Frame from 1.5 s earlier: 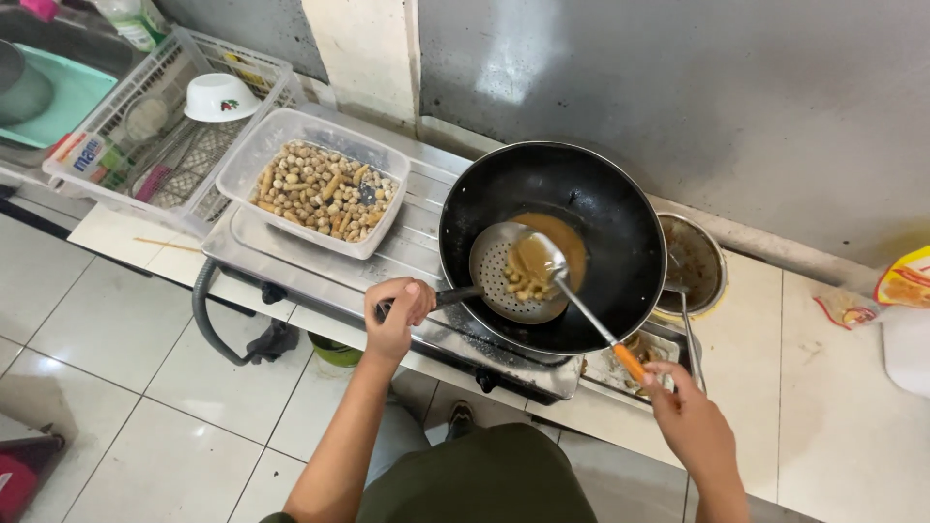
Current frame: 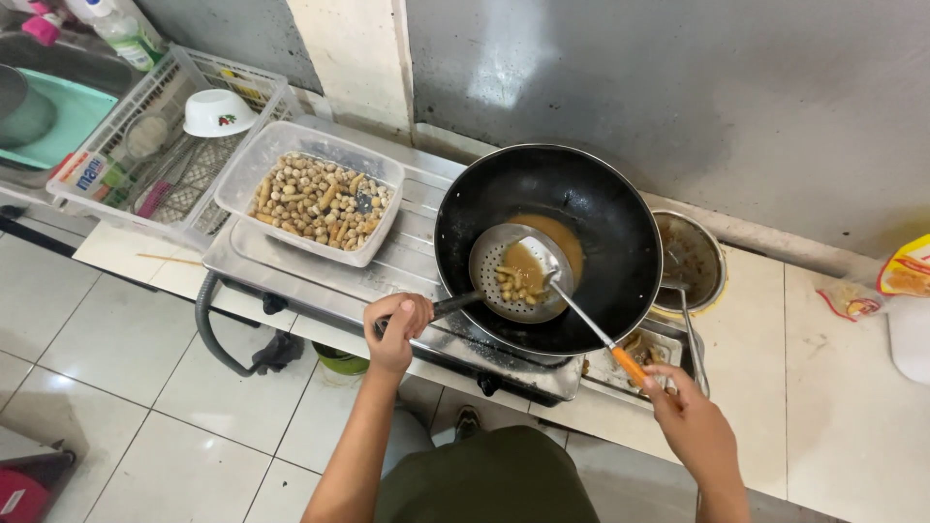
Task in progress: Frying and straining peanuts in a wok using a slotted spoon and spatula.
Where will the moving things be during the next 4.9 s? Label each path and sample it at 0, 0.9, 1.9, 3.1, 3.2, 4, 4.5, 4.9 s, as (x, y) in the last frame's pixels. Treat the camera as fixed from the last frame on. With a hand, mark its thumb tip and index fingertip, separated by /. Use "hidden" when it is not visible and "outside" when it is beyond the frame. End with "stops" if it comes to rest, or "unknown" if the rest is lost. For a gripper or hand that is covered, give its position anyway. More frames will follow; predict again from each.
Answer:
round perforated skimmer with black handle: (511, 278) (515, 276) (513, 277) (514, 274) (512, 276) (512, 274) (512, 266) (517, 255)
slotted metal spatula with orange handle: (575, 307) (584, 302) (578, 306) (580, 292) (594, 286) (563, 303) (563, 302) (565, 310)
small batch of frying peanuts: (516, 285) (526, 279) (521, 283) (505, 276) (507, 276) (503, 278) (502, 268) (519, 260)
left hand: (408, 300)/(405, 334) (412, 302)/(407, 333) (411, 305)/(406, 335) (407, 302)/(404, 334) (407, 302)/(404, 334) (401, 300)/(399, 334) (391, 283)/(385, 315) (392, 262)/(383, 288)
right hand: (646, 380)/(650, 372) (649, 386)/(654, 374) (639, 381)/(644, 370) (646, 376)/(646, 371) (653, 372)/(662, 362) (641, 380)/(641, 367) (637, 385)/(640, 380) (621, 396)/(623, 390)

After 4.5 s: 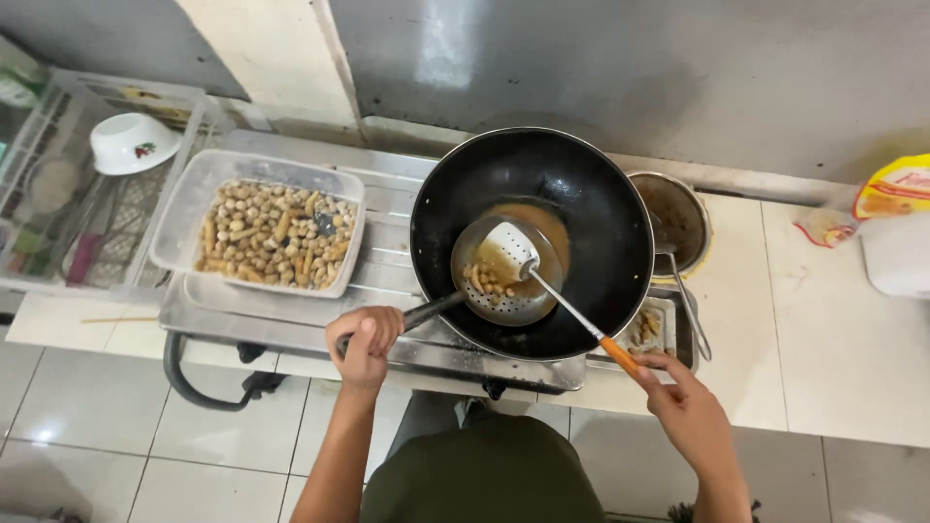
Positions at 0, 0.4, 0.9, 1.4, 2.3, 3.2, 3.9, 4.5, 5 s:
round perforated skimmer with black handle: (497, 276) (499, 259) (501, 255) (497, 256) (486, 258) stops
small batch of frying peanuts: (487, 279) (503, 264) (502, 259) (487, 263) stops
left hand: (370, 321)/(369, 352) (366, 293)/(361, 320) (369, 279)/(365, 302) (368, 277)/(364, 303) (366, 277)/(361, 303) (373, 282)/(368, 308) stops
right hand: (640, 370)/(641, 360) (626, 383)/(625, 373) (616, 399)/(619, 388) (617, 397)/(620, 385) (613, 395)/(613, 384) (608, 394)/(611, 388) (612, 393)/(612, 385) (608, 381)/(617, 373) (614, 395)/(619, 384)

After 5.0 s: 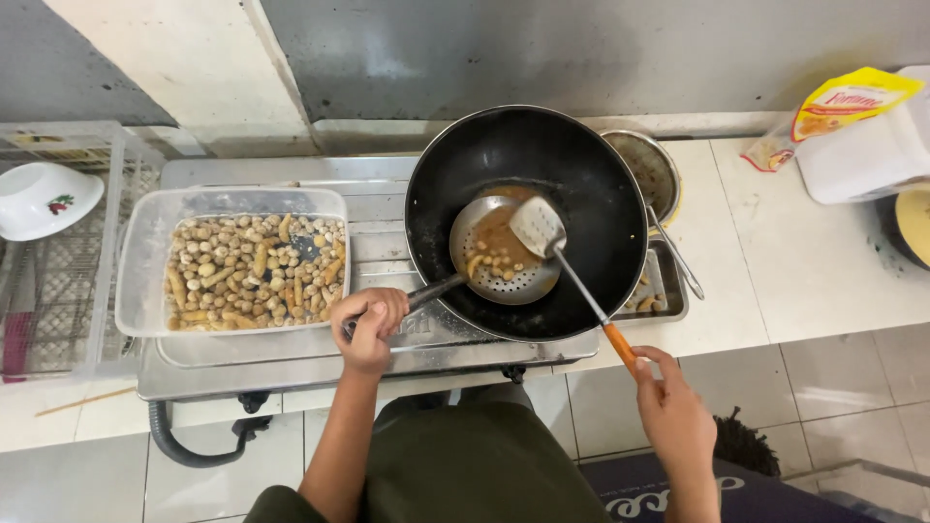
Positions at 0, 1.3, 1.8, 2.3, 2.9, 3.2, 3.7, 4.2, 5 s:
slotted metal spatula with orange handle: (573, 276) (540, 288) (545, 280) (546, 276) (584, 273) (552, 286) (550, 286) (550, 285) (535, 294)
small batch of frying peanuts: (493, 264) (471, 266) (484, 270) (485, 267) (491, 265) (487, 264) (479, 263) (473, 267) (464, 261)
right hand: (639, 364)/(639, 351) (630, 369)/(625, 367) (633, 363)/(631, 363) (631, 360)/(629, 357) (649, 363)/(653, 358) (635, 368)/(634, 364) (635, 368)/(633, 363) (634, 367)/(633, 359) (622, 369)/(619, 364)

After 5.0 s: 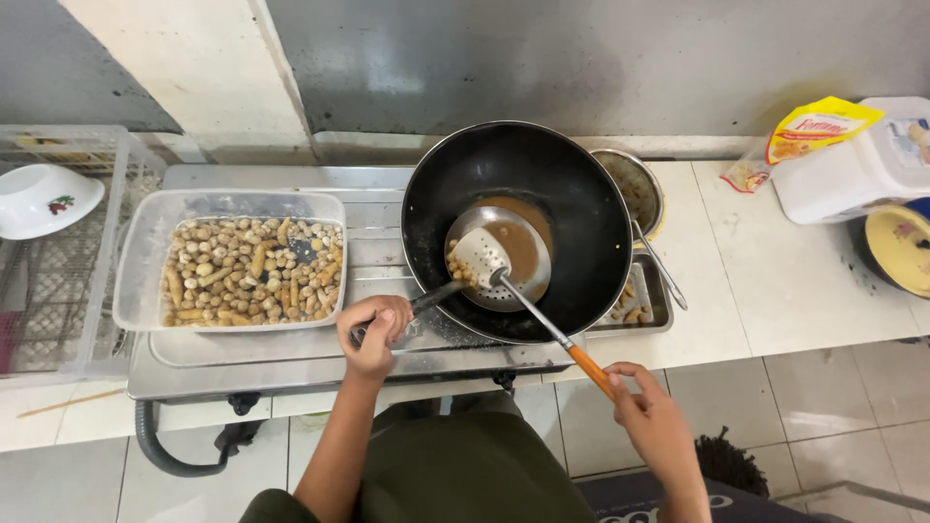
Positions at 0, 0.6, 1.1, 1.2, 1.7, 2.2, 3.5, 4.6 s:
slotted metal spatula with orange handle: (527, 305) (546, 288) (570, 285) (556, 290) (552, 293) (548, 297) (534, 292) (561, 282)
small batch of frying peanuts: (461, 269) (487, 256) (492, 261) (496, 262) (488, 259) (488, 258) (475, 258) (485, 260)
right hand: (612, 378)/(609, 374) (609, 359)/(611, 351) (623, 364)/(630, 359) (612, 367)/(618, 360) (617, 371)/(622, 363) (619, 372)/(621, 366) (612, 367)/(613, 361) (611, 363)/(624, 349)

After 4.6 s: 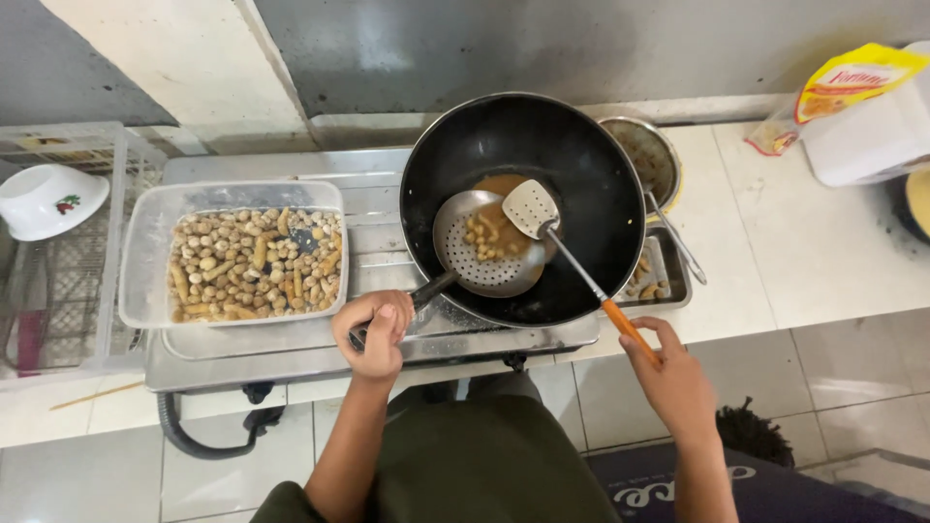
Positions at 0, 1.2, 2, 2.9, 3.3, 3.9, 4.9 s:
round perforated skimmer with black handle: (480, 251) (508, 277) (506, 273) (505, 277) (502, 275) (499, 276) (517, 257)
small batch of frying peanuts: (485, 238) (509, 266) (521, 256) (510, 271) (507, 277) (512, 266) (519, 248)
left hand: (389, 304)/(389, 333) (405, 353)/(405, 382) (406, 358)/(406, 385) (406, 356)/(410, 385) (402, 357)/(404, 386) (401, 358)/(403, 388) (401, 335)/(396, 363)
right hand: (622, 339)/(637, 324) (644, 330)/(659, 321) (647, 333)/(661, 320) (640, 326)/(653, 315) (640, 326)/(654, 316) (635, 329)/(648, 317) (636, 350)/(650, 341)

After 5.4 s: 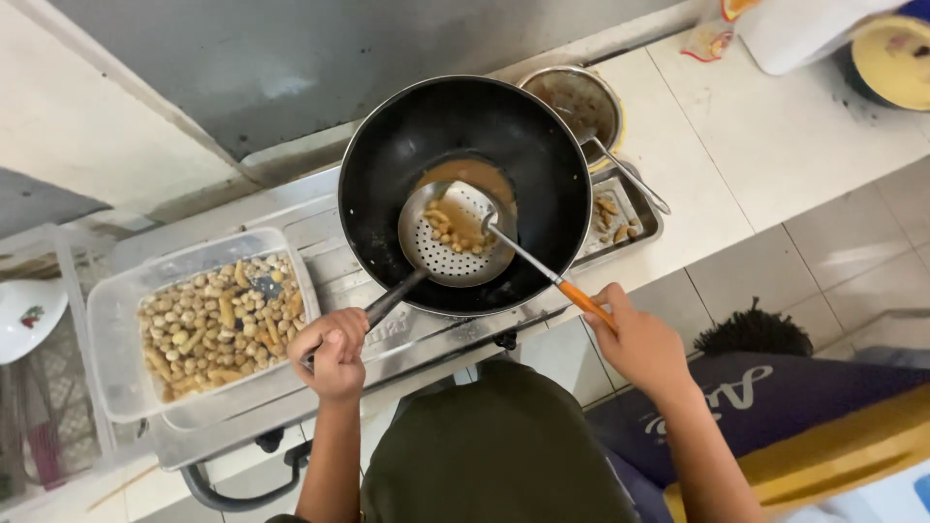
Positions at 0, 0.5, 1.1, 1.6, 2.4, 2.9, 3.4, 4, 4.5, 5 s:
slotted metal spatula with orange handle: (516, 248) (511, 251) (537, 246) (531, 258) (517, 256) (526, 255) (521, 260) (502, 265) (500, 257) (523, 239)
small batch of frying peanuts: (452, 231) (447, 234) (450, 227) (451, 228) (436, 233) (439, 234) (448, 226) (441, 227) (428, 232) (436, 229)
left hand: (335, 335)/(339, 357) (324, 318)/(325, 338) (316, 310)/(316, 331) (312, 305)/(310, 326) (310, 305)/(309, 325) (311, 305)/(307, 326) (309, 306)/(306, 325) (308, 305)/(308, 325) (311, 315)/(312, 333) (327, 335)/(327, 352)
right hand: (588, 316)/(602, 305) (574, 326)/(588, 318) (575, 325)/(592, 320) (568, 338)/(584, 335) (562, 336)/(575, 332) (563, 333)/(579, 329) (561, 334)/(576, 332) (558, 337)/(569, 333) (566, 331)/(578, 324) (593, 311)/(603, 303)

